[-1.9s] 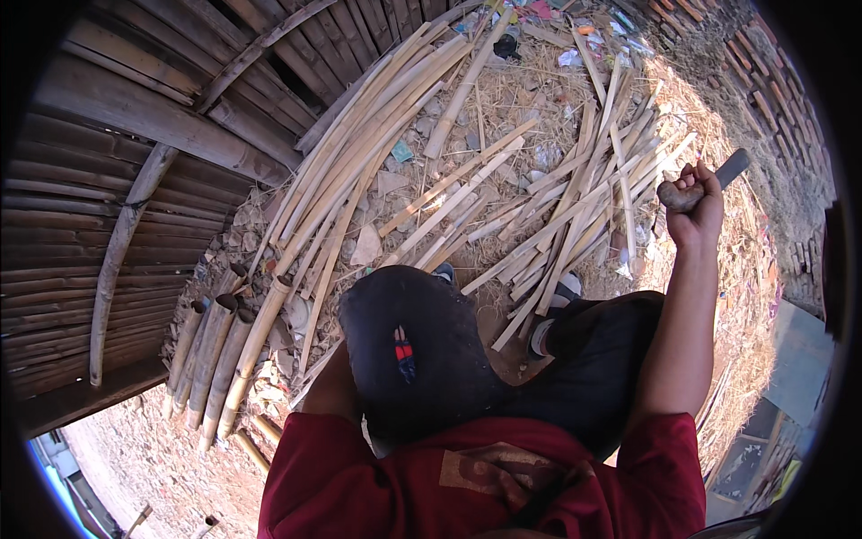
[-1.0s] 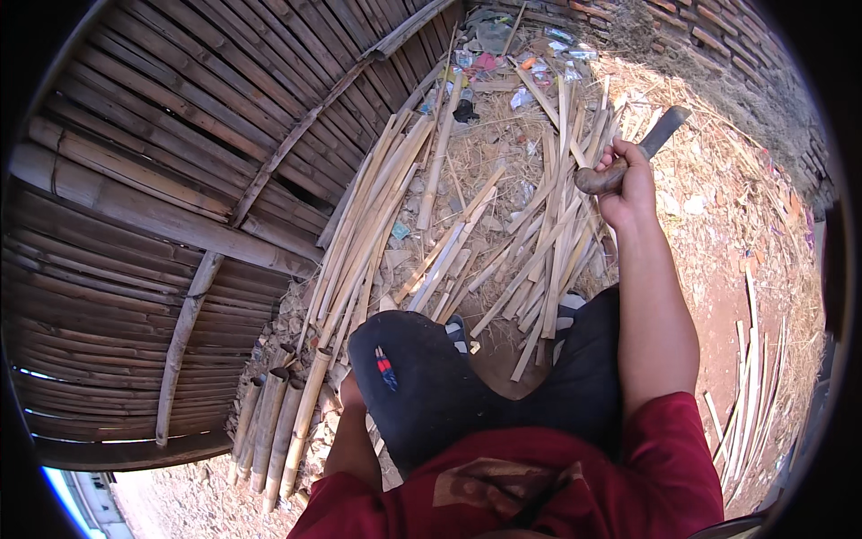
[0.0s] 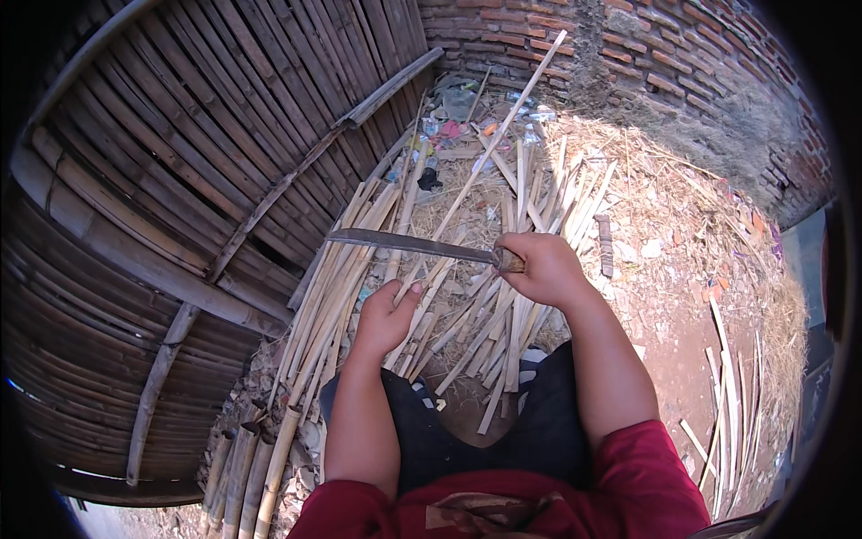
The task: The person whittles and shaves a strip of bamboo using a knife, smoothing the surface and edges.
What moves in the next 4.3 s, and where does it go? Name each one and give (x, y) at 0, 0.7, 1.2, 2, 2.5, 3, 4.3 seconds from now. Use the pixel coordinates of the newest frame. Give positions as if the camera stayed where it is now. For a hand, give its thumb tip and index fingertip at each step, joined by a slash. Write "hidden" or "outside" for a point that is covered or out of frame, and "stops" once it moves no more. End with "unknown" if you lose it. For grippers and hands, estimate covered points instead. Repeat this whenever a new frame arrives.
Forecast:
machete with wooden handle: (428, 247) (450, 234) (451, 235) (456, 229) (455, 232) (456, 235) (451, 249)
long thin bamboo strip: (478, 166) (467, 178) (467, 178) (473, 188) (473, 190) (473, 192) (475, 213)
left hand: (418, 285)/(410, 296) (416, 293)/(401, 301) (425, 293)/(407, 307) (428, 296)/(409, 303) (428, 299)/(411, 306) (430, 300)/(412, 305) (435, 304)/(414, 305)
right hand: (503, 271)/(504, 247) (521, 260)/(525, 242) (518, 264)/(521, 245) (519, 262)/(526, 242) (519, 268)/(523, 247) (518, 270)/(520, 247) (511, 279)/(515, 259)

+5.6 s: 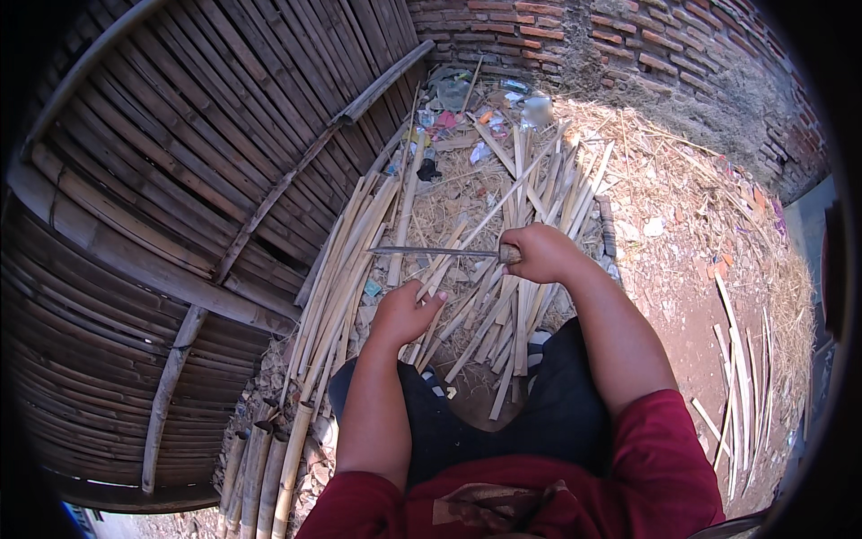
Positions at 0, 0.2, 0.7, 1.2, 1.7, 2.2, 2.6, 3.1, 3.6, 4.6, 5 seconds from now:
machete with wooden handle: (447, 252) (448, 256) (448, 258) (448, 262) (450, 242) (460, 212) (453, 217) (513, 165) (537, 152) (461, 210) (477, 177)
long thin bamboo strip: (492, 213) (496, 215) (500, 222) (503, 226) (482, 208) (477, 178) (475, 167) (480, 171) (486, 172) (495, 172) (489, 167)
left hand: (446, 296)/(423, 299) (447, 297)/(426, 299) (447, 302)/(428, 298) (448, 303)/(428, 301) (442, 292)/(422, 293) (437, 285)/(417, 294) (436, 285)/(415, 297) (425, 281)/(404, 285) (428, 281)/(407, 287) (434, 291)/(412, 302) (443, 294)/(423, 301)
right hand: (508, 273)/(509, 251) (508, 275)/(508, 253) (511, 279)/(506, 255) (509, 281)/(505, 255) (516, 263)/(513, 237) (528, 237)/(530, 216) (527, 236)/(526, 215) (536, 214)/(544, 198) (550, 204)/(560, 192) (525, 241)/(529, 225) (529, 231)/(539, 217)

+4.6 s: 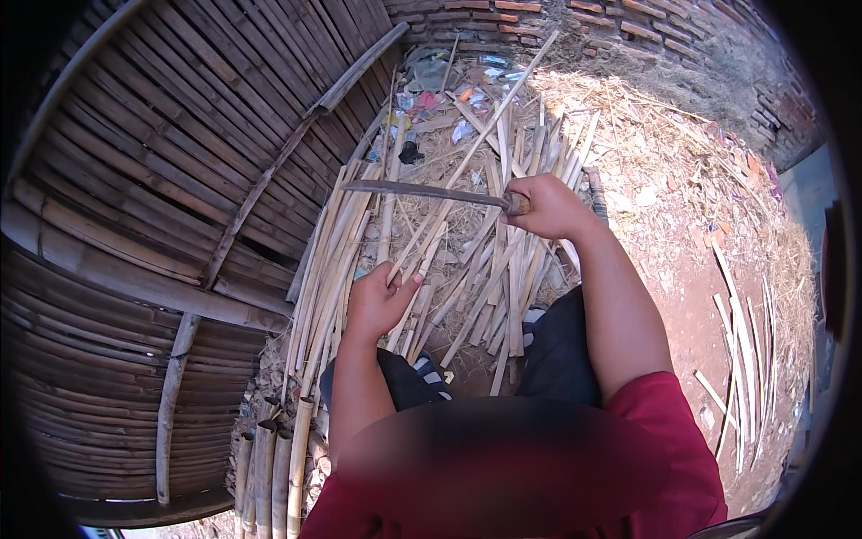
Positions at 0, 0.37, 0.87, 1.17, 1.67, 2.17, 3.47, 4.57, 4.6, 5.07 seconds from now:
machete with wooden handle: (438, 193) (453, 158) (485, 138) (427, 220) (454, 173) (500, 147) (475, 172) (461, 190) (461, 190) (457, 201)
long thin bamboo strip: (471, 151) (465, 146) (471, 159) (476, 163) (468, 164) (443, 159) (460, 178) (491, 210) (491, 210) (492, 220)
left hand: (416, 278)/(395, 291) (426, 281)/(407, 289) (426, 283)/(406, 290) (425, 282)/(404, 291) (420, 280)/(401, 284) (413, 272)/(392, 287) (421, 278)/(401, 279) (434, 287)/(413, 284) stops
right hand: (507, 221)/(511, 204) (511, 210)/(520, 195) (525, 196)/(534, 185) (505, 228)/(505, 208) (520, 210)/(524, 187) (529, 196)/(541, 187) (520, 214)/(527, 187) (513, 226)/(516, 197) (513, 226)/(516, 198) (509, 233)/(510, 205)

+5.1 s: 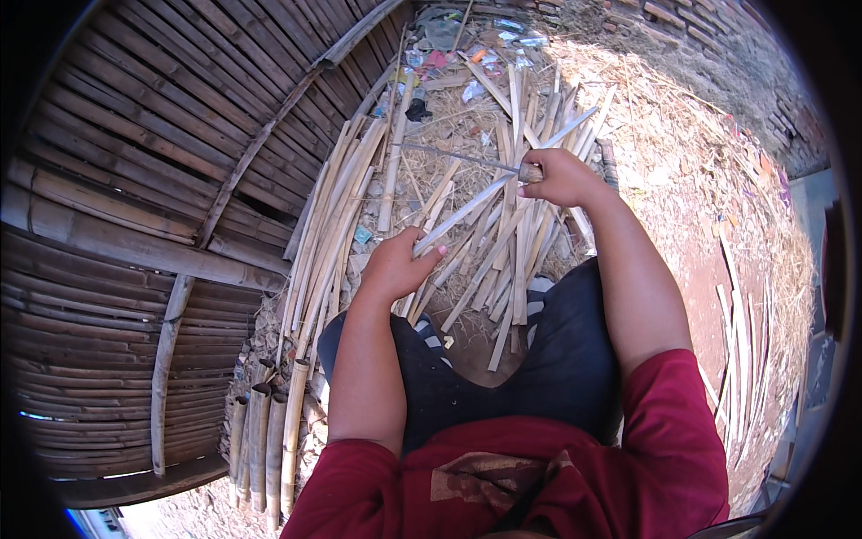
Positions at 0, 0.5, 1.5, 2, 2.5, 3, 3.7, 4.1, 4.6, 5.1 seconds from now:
machete with wooden handle: (470, 158) (462, 169) (486, 139) (476, 144) (472, 150) (459, 170) (459, 171) (454, 178) (452, 186) (450, 189)
long thin bamboo strip: (506, 179) (507, 180) (502, 154) (505, 156) (510, 165) (507, 171) (508, 174) (507, 175) (507, 179) (506, 185)
right hand: (523, 194)/(525, 166) (518, 201)/(521, 175) (537, 179)/(543, 155) (534, 185)/(539, 157) (530, 189)/(534, 162) (521, 201)/(521, 171) (519, 200)/(522, 172) (516, 205)/(516, 176) (513, 211)/(512, 181) (513, 212)/(510, 182)

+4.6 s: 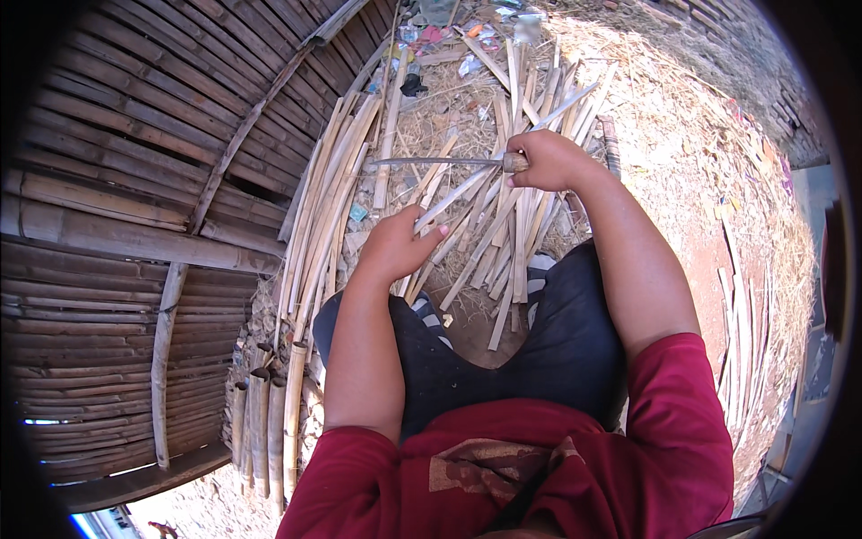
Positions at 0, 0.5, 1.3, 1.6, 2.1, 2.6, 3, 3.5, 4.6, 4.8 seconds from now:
machete with wooden handle: (448, 160) (447, 163) (486, 103) (453, 143) (444, 148) (442, 144) (482, 72) (514, 76) (542, 70) (461, 134)
long thin bamboo strip: (506, 152) (506, 159) (489, 124) (495, 121) (499, 111) (496, 98) (482, 86) (485, 97) (505, 82) (525, 64)
left hand: (447, 229)/(423, 224) (447, 232)/(422, 226) (433, 216)/(410, 217) (432, 213)/(408, 215) (431, 210)/(407, 213) (429, 206)/(406, 207) (421, 202)/(398, 205) (416, 199)/(393, 204) (435, 202)/(407, 205) (454, 196)/(427, 200)
right hand: (513, 185)/(511, 155) (513, 187)/(510, 156) (541, 151)/(549, 128) (530, 164)/(534, 143) (527, 162)/(531, 144) (525, 159)/(530, 144) (539, 138)/(545, 121) (547, 136)/(553, 125) (562, 132)/(571, 118) (546, 172)/(547, 152)

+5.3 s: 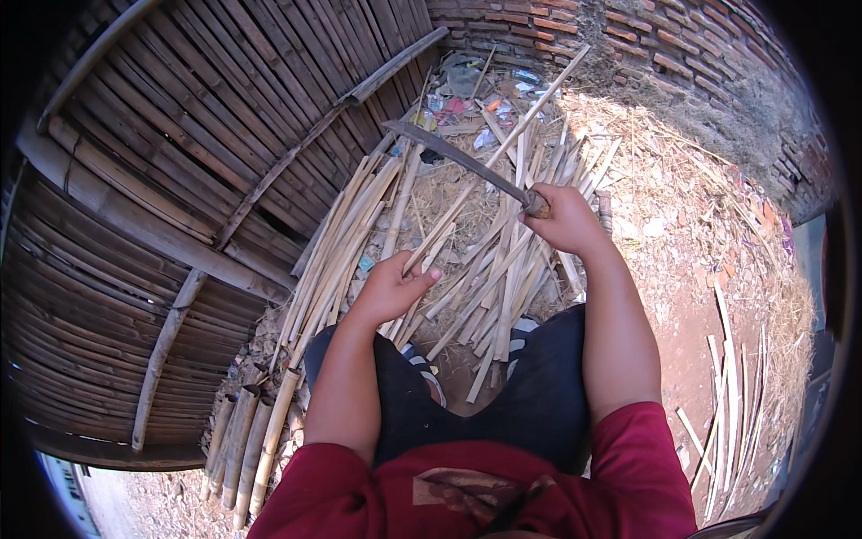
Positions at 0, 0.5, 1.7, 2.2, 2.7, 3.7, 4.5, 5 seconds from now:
machete with wooden handle: (471, 163) (469, 131) (580, 104) (581, 113) (566, 106) (453, 172) (425, 228) (428, 224)
long thin bamboo strip: (497, 155) (477, 136) (357, 217) (327, 234) (326, 171) (463, 149) (481, 162) (488, 169)
left hand: (437, 272)/(416, 279) (432, 261)/(410, 268) (340, 422)/(367, 304) (310, 412)/(332, 286) (333, 244)/(368, 252) (446, 266)/(430, 274) (443, 278)/(420, 282) (447, 281)/(424, 284)
right hand: (522, 221)/(528, 202) (505, 202)/(518, 190) (562, 161)/(563, 158) (559, 157)/(565, 157) (536, 155)/(546, 159) (510, 218)/(515, 203) (493, 241)/(502, 229) (496, 245)/(502, 229)

